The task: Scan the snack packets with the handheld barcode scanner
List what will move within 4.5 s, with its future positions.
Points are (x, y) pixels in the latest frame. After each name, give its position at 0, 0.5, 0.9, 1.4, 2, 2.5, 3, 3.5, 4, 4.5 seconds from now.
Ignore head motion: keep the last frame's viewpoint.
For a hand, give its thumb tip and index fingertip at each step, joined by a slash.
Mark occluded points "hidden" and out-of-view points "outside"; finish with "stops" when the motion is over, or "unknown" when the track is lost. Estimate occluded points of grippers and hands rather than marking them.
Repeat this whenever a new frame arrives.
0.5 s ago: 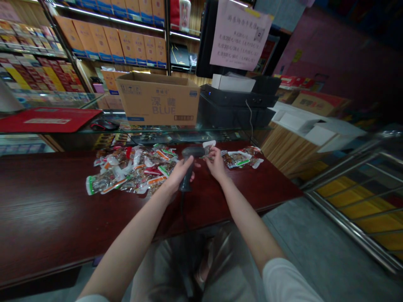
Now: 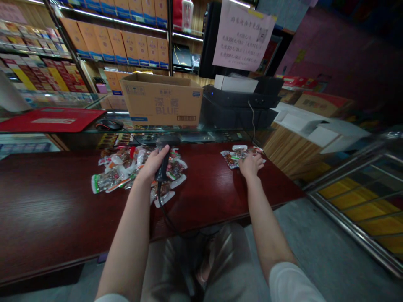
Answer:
black handheld barcode scanner: (164, 157) (162, 156) (184, 162) (194, 166) (177, 162) (131, 152) (138, 155) (147, 163) (158, 169) (168, 164)
clear snack packet with green and white ends: (240, 152) (231, 153) hidden hidden hidden hidden hidden hidden hidden hidden
clear snack packet with green and white ends: (177, 164) (179, 160) (215, 152) (216, 155) (227, 156) (223, 161) stops
left hand: (172, 144)/(171, 152) (168, 144)/(168, 152) (191, 150)/(192, 161) (202, 157)/(200, 164) (188, 152)/(184, 160) (136, 142)/(135, 147) (139, 147)/(140, 153) (148, 155)/(145, 161) (159, 160)/(156, 165) (174, 157)/(172, 163)
right hand: (241, 158)/(247, 153) (178, 168)/(186, 163) (215, 153)/(219, 148) (221, 148)/(218, 149) (229, 153)/(234, 147) (199, 155)/(200, 146) (159, 151)/(157, 147) (166, 158)/(164, 156) (176, 163)/(174, 161) (197, 172)/(197, 162)

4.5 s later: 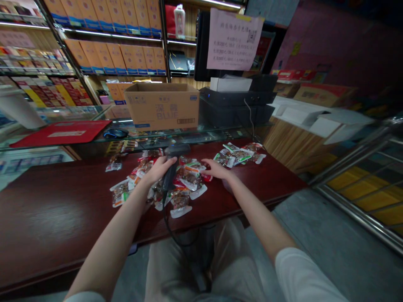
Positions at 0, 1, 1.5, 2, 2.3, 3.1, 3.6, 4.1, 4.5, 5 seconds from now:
black handheld barcode scanner: (171, 165) (187, 166) (187, 166) (188, 166) (188, 167) (200, 165) (191, 164) (176, 162) (177, 161) (184, 162)
snack packet with red ends: (203, 174) (203, 174) (203, 174) (203, 174) (203, 174) (203, 174) (203, 174) (203, 174) (212, 162) (222, 160)
left hand: (177, 158)/(175, 164) (194, 160)/(188, 166) (193, 160)/(188, 166) (194, 160)/(189, 167) (194, 160)/(189, 166) (208, 160)/(205, 168) (196, 157)/(195, 166) (182, 152)/(185, 160) (184, 152)/(183, 158) (193, 158)/(189, 161)
right hand: (200, 171)/(199, 162) (216, 160)/(217, 151) (217, 154)/(215, 154) (221, 153)/(221, 151) (220, 153)/(217, 153) (209, 161)/(214, 143) (216, 157)/(222, 142) (231, 155)/(232, 149) (214, 167)/(220, 166) (229, 158)/(231, 157)

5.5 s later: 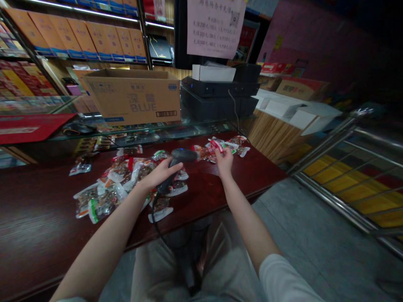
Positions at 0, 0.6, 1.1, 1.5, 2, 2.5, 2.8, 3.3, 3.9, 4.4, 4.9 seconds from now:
black handheld barcode scanner: (176, 165) (177, 166) (156, 157) (150, 154) (152, 156) (154, 157) (166, 159) (174, 161) (144, 156) (140, 155) (148, 156)
snack packet with red ends: (207, 153) (208, 153) (223, 147) (223, 149) (223, 149) (223, 149) hidden hidden hidden hidden hidden
clear snack packet with orange stripe: hidden hidden (177, 171) (177, 171) (177, 173) (188, 162) (197, 151) (196, 153) (221, 148) (221, 150) hidden
left hand: (185, 164)/(180, 167) (186, 167)/(181, 167) (160, 148)/(163, 155) (154, 142)/(157, 147) (156, 143)/(157, 151) (161, 146)/(159, 151) (177, 153)/(175, 159) (182, 156)/(180, 163) (150, 144)/(154, 150) (145, 143)/(150, 147) (155, 141)/(157, 147)
right hand: (216, 148)/(221, 152) (215, 149)/(220, 152) (230, 142)/(229, 137) (199, 156)/(200, 149) (179, 178)/(179, 165) (187, 163)/(191, 151) (197, 151)/(206, 146) (194, 153)/(203, 142) (225, 146)/(224, 141) (181, 161)/(181, 155) (174, 164)/(178, 159)

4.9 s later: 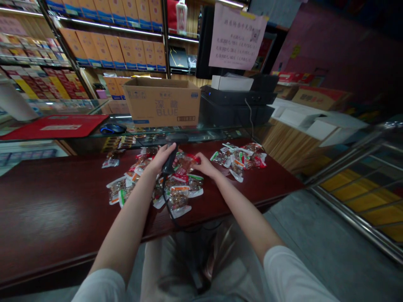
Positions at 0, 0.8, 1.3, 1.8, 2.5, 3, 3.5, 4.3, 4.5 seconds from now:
black handheld barcode scanner: (171, 155) (198, 157) (198, 159) (195, 159) (178, 155) (175, 163) (196, 173) (184, 166) (173, 158)
red snack packet: (190, 163) (218, 155) (218, 156) (219, 156) (249, 161) (249, 161) hidden hidden hidden
clear snack packet with green and white ends: hidden hidden hidden hidden (194, 185) (200, 174) (219, 161) (224, 154) (233, 155)
left hand: (179, 142)/(179, 148) (206, 148)/(204, 157) (205, 150)/(205, 156) (204, 148)/(204, 156) (185, 142)/(187, 146) (181, 150)/(183, 155) (206, 167)/(204, 173) (190, 156)/(194, 164) (173, 147)/(181, 155)
right hand: (191, 165)/(195, 160) (221, 151)/(224, 149) (220, 152)/(224, 150) (224, 152)/(227, 145) (206, 167)/(205, 163) (202, 175)/(208, 172) (218, 163)/(223, 159) (226, 159)/(230, 147) (236, 159)/(238, 152)

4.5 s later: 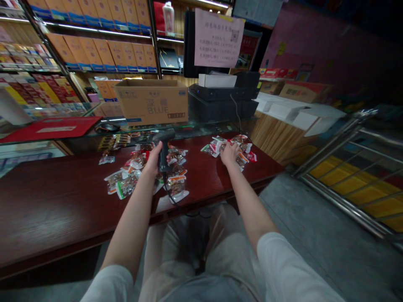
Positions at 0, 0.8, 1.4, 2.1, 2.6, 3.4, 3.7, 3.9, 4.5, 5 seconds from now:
black handheld barcode scanner: (163, 149) (160, 153) (170, 153) (171, 152) (158, 151) (156, 152) (159, 150) (163, 151) (170, 153) (172, 154)
clear snack packet with green top: (178, 155) (178, 154) (195, 139) (195, 138) (225, 145) hidden hidden hidden hidden hidden
brown snack packet with pink label: hidden hidden hidden hidden (176, 159) (172, 158) (184, 147) (195, 137) (200, 137) (196, 138)
left hand: (163, 139)/(171, 147) (164, 142)/(167, 150) (176, 145)/(177, 152) (176, 144)/(178, 151) (160, 140)/(165, 147) (158, 141)/(162, 147) (161, 141)/(166, 146) (166, 142)/(173, 150) (171, 147)/(177, 153) (176, 147)/(180, 154)
right hand: (224, 149)/(225, 144) (179, 158)/(186, 152) (192, 147)/(198, 143) (192, 146)/(197, 140) (225, 145)/(229, 142) (172, 161)/(175, 154) (182, 151)/(186, 145) (196, 140)/(199, 137) (198, 138)/(202, 137) (193, 137)/(196, 137)

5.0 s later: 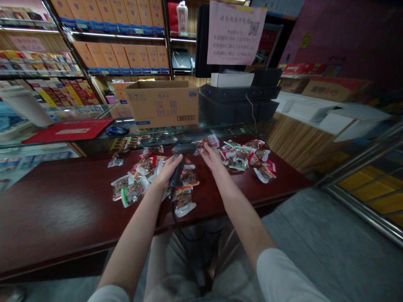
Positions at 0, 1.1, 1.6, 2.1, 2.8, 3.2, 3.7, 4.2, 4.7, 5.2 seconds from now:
black handheld barcode scanner: (179, 162) (178, 161) (161, 158) (153, 158) (159, 158) (171, 162) (182, 164) (185, 165) (171, 162) (160, 158)
brown snack packet with pink label: (207, 145) (200, 144) (236, 147) hidden hidden hidden hidden hidden hidden hidden
clear snack packet with green and white ends: hidden hidden (175, 173) (175, 173) (185, 163) (206, 149) (206, 147) (204, 148) (241, 151) (238, 159)
left hand: (184, 154)/(188, 161) (182, 152)/(185, 160) (164, 146)/(169, 151) (154, 146)/(159, 151) (163, 147)/(166, 151) (177, 152)/(182, 158) (187, 157)/(188, 163) (190, 158)/(191, 166) (174, 149)/(181, 158) (161, 144)/(168, 149)
right hand: (203, 142)/(206, 142) (200, 145)/(203, 143) (236, 144)/(245, 137) (223, 147)/(225, 142) (189, 158)/(193, 158) (207, 152)/(209, 151) (208, 149)/(210, 150) (206, 150)/(213, 153) (237, 146)/(241, 146) (211, 157)/(212, 152)

